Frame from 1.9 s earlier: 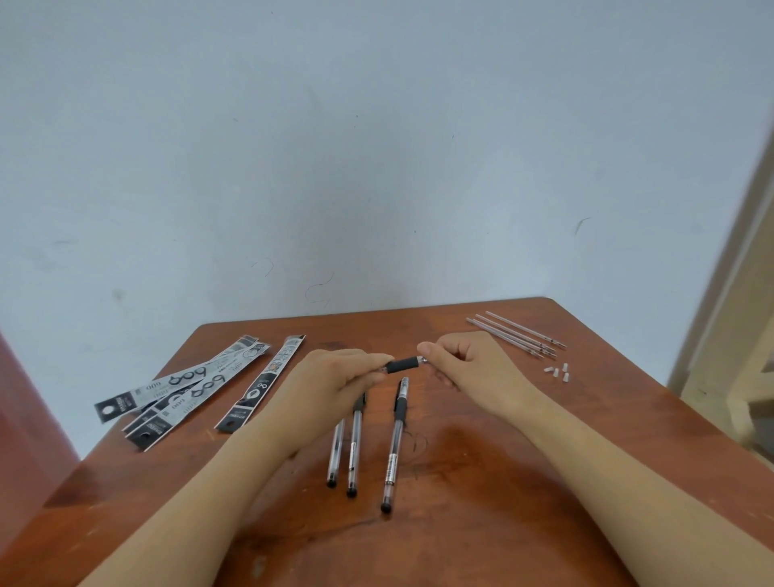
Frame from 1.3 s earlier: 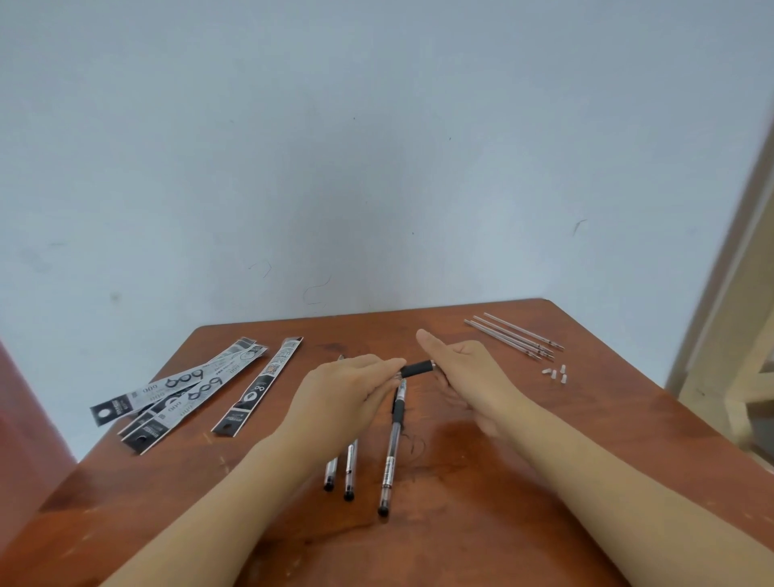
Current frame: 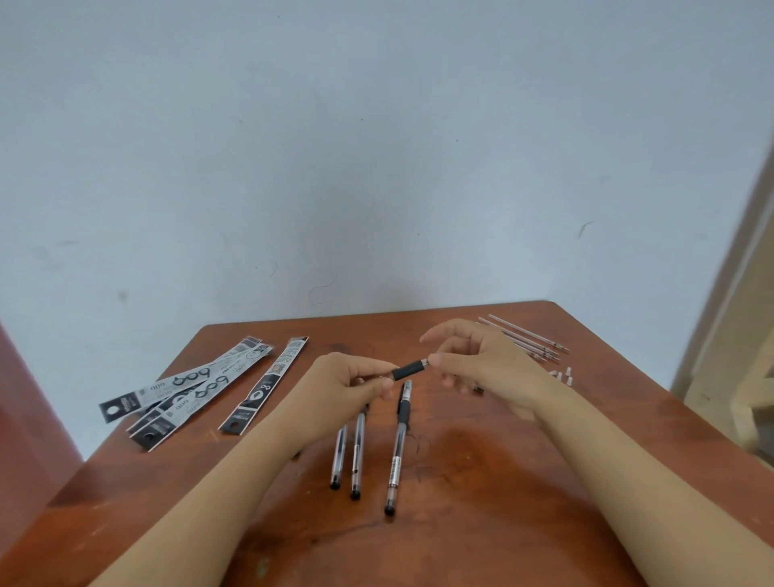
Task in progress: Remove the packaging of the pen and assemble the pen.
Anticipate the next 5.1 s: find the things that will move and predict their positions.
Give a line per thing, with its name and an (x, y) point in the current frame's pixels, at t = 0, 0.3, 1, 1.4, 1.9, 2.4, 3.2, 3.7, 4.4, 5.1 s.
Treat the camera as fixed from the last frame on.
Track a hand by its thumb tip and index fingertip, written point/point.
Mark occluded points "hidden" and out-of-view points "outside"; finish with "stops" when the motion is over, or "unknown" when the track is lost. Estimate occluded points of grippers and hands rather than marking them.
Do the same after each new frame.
clear pen barrel with black grip: (370, 384) (369, 382) (368, 385) (358, 373) (361, 380) (365, 380) (310, 344) (420, 403) (445, 437) (455, 445)
metal pen tip cone: (431, 362) (431, 361) (433, 367) (481, 356) (486, 400) stops
empty clear pen refill: hidden hidden hidden (423, 350) (431, 367) (424, 356) (413, 338) (501, 302) (490, 342) (479, 338)
left hand: (392, 375)/(409, 377) (392, 375)/(409, 361) (393, 377)/(405, 372) (381, 366)/(391, 358) (384, 376)/(392, 367) (389, 376)/(397, 365) (321, 335)/(328, 328) (434, 406)/(440, 413) (446, 452)/(469, 450) (389, 364)/(398, 360)
right hand: (423, 355)/(417, 345) (426, 353)/(432, 368) (424, 370)/(424, 367) (478, 357)/(466, 357) (481, 405)/(469, 397) (419, 365)/(416, 370) (454, 335)/(456, 344) (537, 313)/(530, 318) (525, 352)/(526, 343) (503, 336)/(506, 339)

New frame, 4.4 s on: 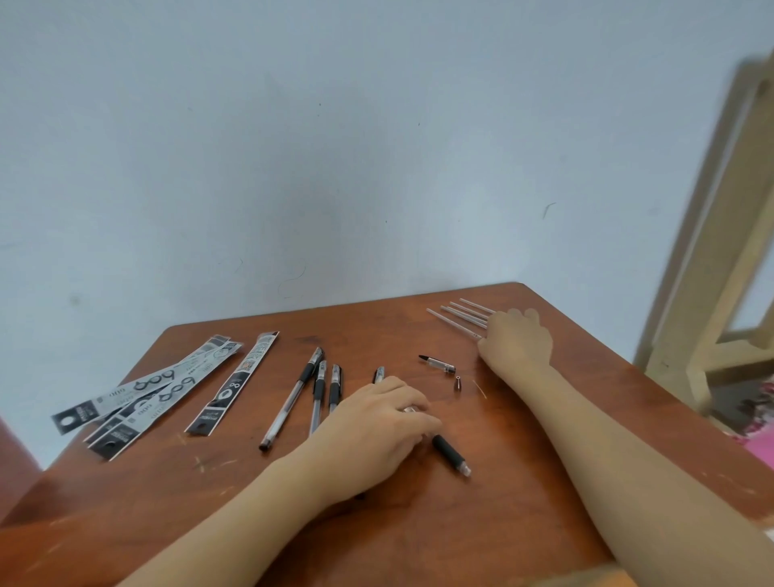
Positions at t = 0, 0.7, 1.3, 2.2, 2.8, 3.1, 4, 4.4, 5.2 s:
black and white refill packet: (233, 382) (233, 382) (252, 356) (288, 334) (354, 348) (350, 349) (332, 342) (326, 342) (324, 343)
left hand: (418, 436)/(442, 432) (359, 353)/(368, 348) (256, 354)/(254, 357) (276, 332)/(289, 312) (332, 369)/(353, 347) (361, 356)/(357, 323) (337, 366)/(340, 326) (334, 360)/(339, 323) (333, 360)/(339, 324)
right hand: (494, 332)/(495, 324) (472, 319)/(476, 322) (415, 340)/(417, 353) (405, 340)/(409, 336) (393, 326)/(390, 318) (394, 326)/(387, 326) (421, 310)/(422, 305) (415, 318)/(407, 319) (403, 324)/(400, 323)

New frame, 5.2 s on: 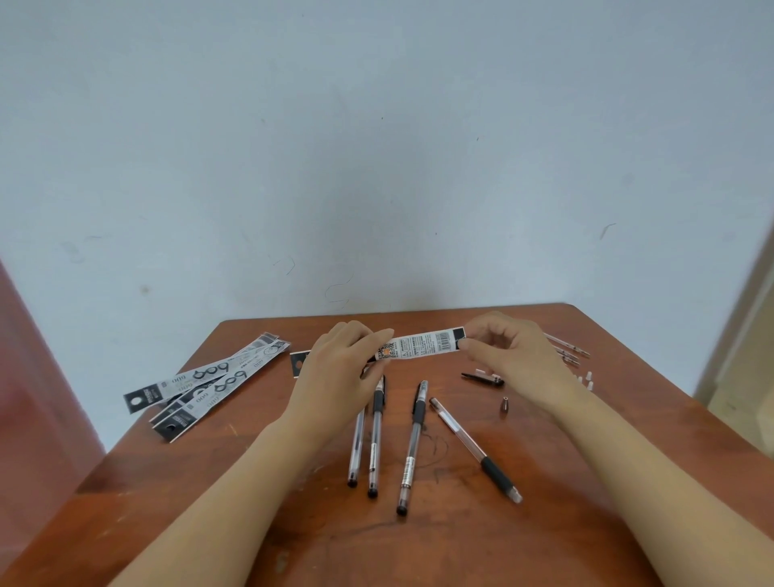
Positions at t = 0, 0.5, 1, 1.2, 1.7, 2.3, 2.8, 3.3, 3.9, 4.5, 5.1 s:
black and white refill packet: (380, 351) (379, 349) (318, 334) (284, 327) (256, 368) (238, 389) stops
black ink pen refill: hidden hidden (464, 309) (466, 313) (453, 328) (420, 353) (410, 358) (410, 357) (373, 348) (391, 355) (395, 351)
tiny white refill tip protector: hidden hidden hidden hidden hidden hidden hidden hidden (535, 324) (548, 353) (560, 380)
left hand: (379, 368)/(388, 333) (376, 365)/(386, 331) (325, 331)/(325, 303) (289, 330)/(284, 305) (246, 367)/(251, 359) (402, 361)/(399, 329) (394, 354)/(412, 329) (403, 353)/(408, 352) (368, 349)/(378, 361) (385, 355)/(396, 352) (385, 354)/(397, 351)
right hand: (454, 339)/(451, 337) (454, 340)/(454, 338) (513, 304)/(513, 314) (514, 307)/(514, 321) (500, 314)/(500, 328) (464, 326)/(470, 344) (451, 335)/(452, 348) (453, 341)/(452, 353) (538, 324)/(531, 329) (565, 369)/(567, 381) (563, 366)/(566, 376)

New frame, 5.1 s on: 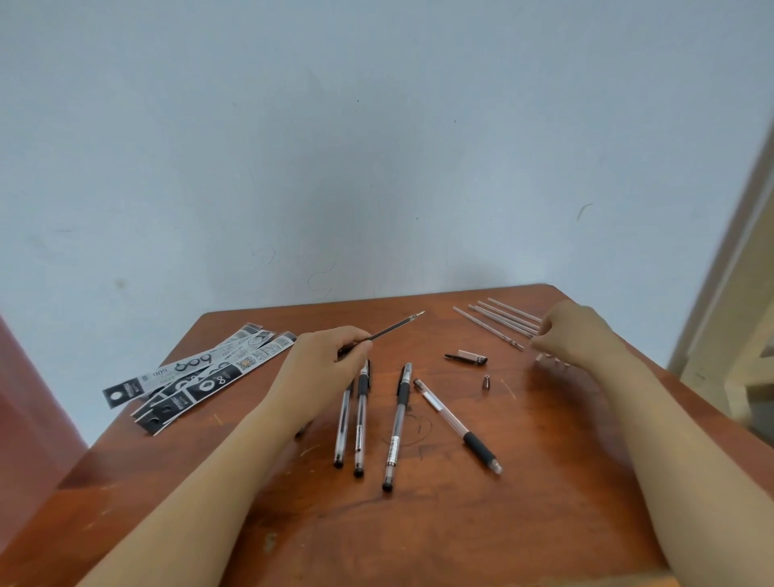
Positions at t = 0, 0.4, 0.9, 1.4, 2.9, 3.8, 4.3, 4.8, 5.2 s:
clear pen barrel with black grip: (456, 425) (456, 425) (456, 425) (456, 425) (377, 352) (377, 354) (379, 358) (367, 352) (368, 356)
metal pen tip cone: (486, 384) (486, 384) (486, 384) (486, 384) (486, 384) (486, 384) (486, 384) (478, 362) (471, 343)
black ink pen refill: (377, 335) (391, 321) (426, 329) (498, 300) (476, 286) (472, 289) (431, 317) (421, 315) (424, 322)
left hand: (368, 338)/(379, 335) (380, 331)/(394, 324) (407, 345)/(423, 358) (443, 394)/(460, 385) (397, 338)/(419, 302) (399, 335)/(419, 296) (403, 344)/(418, 303) (393, 344)/(406, 335) (395, 346)/(409, 336)
right hand: (542, 343)/(545, 353) (462, 312)/(454, 304) (441, 326)/(430, 323) (513, 274)/(507, 275) (495, 270)/(497, 271) (493, 273)/(495, 273) (436, 322)/(431, 313) (465, 387)/(463, 370) (478, 378)/(474, 382)

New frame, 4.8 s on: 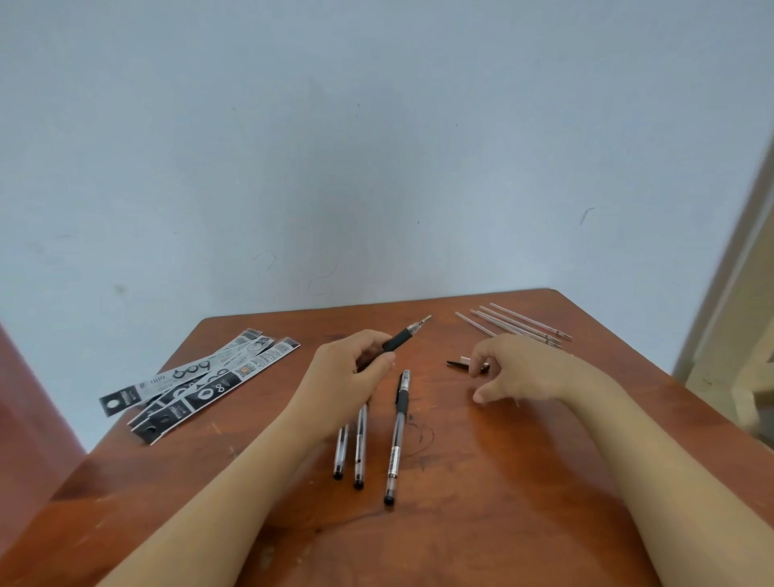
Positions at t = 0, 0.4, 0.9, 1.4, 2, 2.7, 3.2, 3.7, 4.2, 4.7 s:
clear pen barrel with black grip: (368, 359) (369, 364) (373, 366) (374, 366) (377, 376) (375, 380) (374, 375) (376, 377) (368, 364) (352, 359)
metal pen tip cone: (481, 369) (474, 349) (463, 322) (455, 330) (435, 360) (433, 362) (433, 356) (433, 363) (432, 362) (407, 329)
black ink pen refill: (422, 322) (426, 329) (432, 336) (436, 336) hidden hidden hidden hidden hidden hidden
left hand: (394, 352)/(407, 342) (396, 354)/(410, 343) (397, 357)/(409, 339) (399, 358)/(413, 339) (402, 372)/(420, 352) (405, 377)/(423, 370) (400, 370)/(419, 355) (403, 372)/(421, 357) (389, 367)/(391, 359) (375, 346)/(380, 329)
right hand: (467, 395)/(466, 377) (481, 385)/(477, 389) (457, 325)/(453, 319) (450, 332)/(445, 325) (424, 351)/(424, 357) (422, 358)/(424, 368) (428, 352)/(433, 357) (423, 352)/(439, 375) (420, 337)/(452, 381) (488, 314)/(494, 347)

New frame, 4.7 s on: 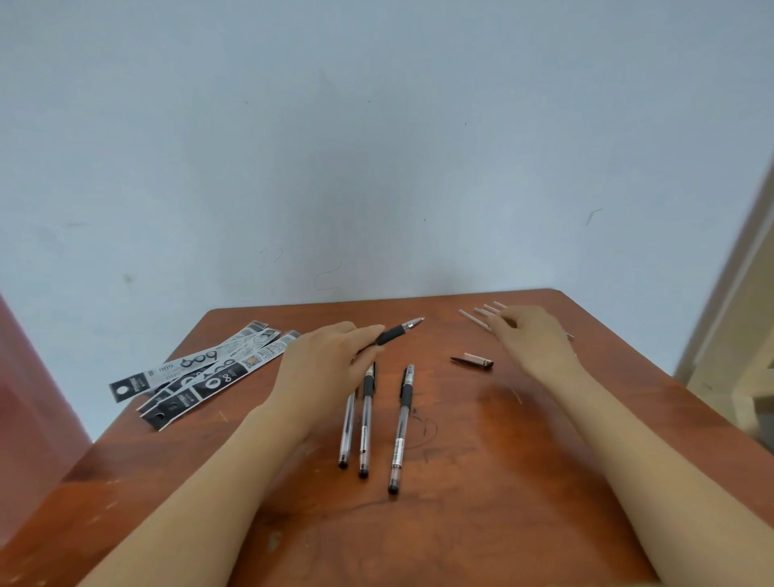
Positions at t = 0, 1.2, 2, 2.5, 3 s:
clear pen barrel with black grip: (358, 352) (370, 365) (377, 367) (455, 388) (430, 437)
clear pen cap with black clip: (473, 361) (451, 357) (447, 358) (482, 352) (439, 382)
metal pen tip cone: (414, 323) (433, 359) hidden hidden hidden
left hand: (381, 340)/(386, 323) (398, 351)/(412, 330) (397, 370)/(394, 376) (355, 331)/(353, 355) (332, 348)/(341, 348)
right hand: (493, 311)/(498, 344) (428, 359)/(416, 348) (428, 364)/(418, 356) (493, 350)/(461, 357) (443, 383)/(412, 386)

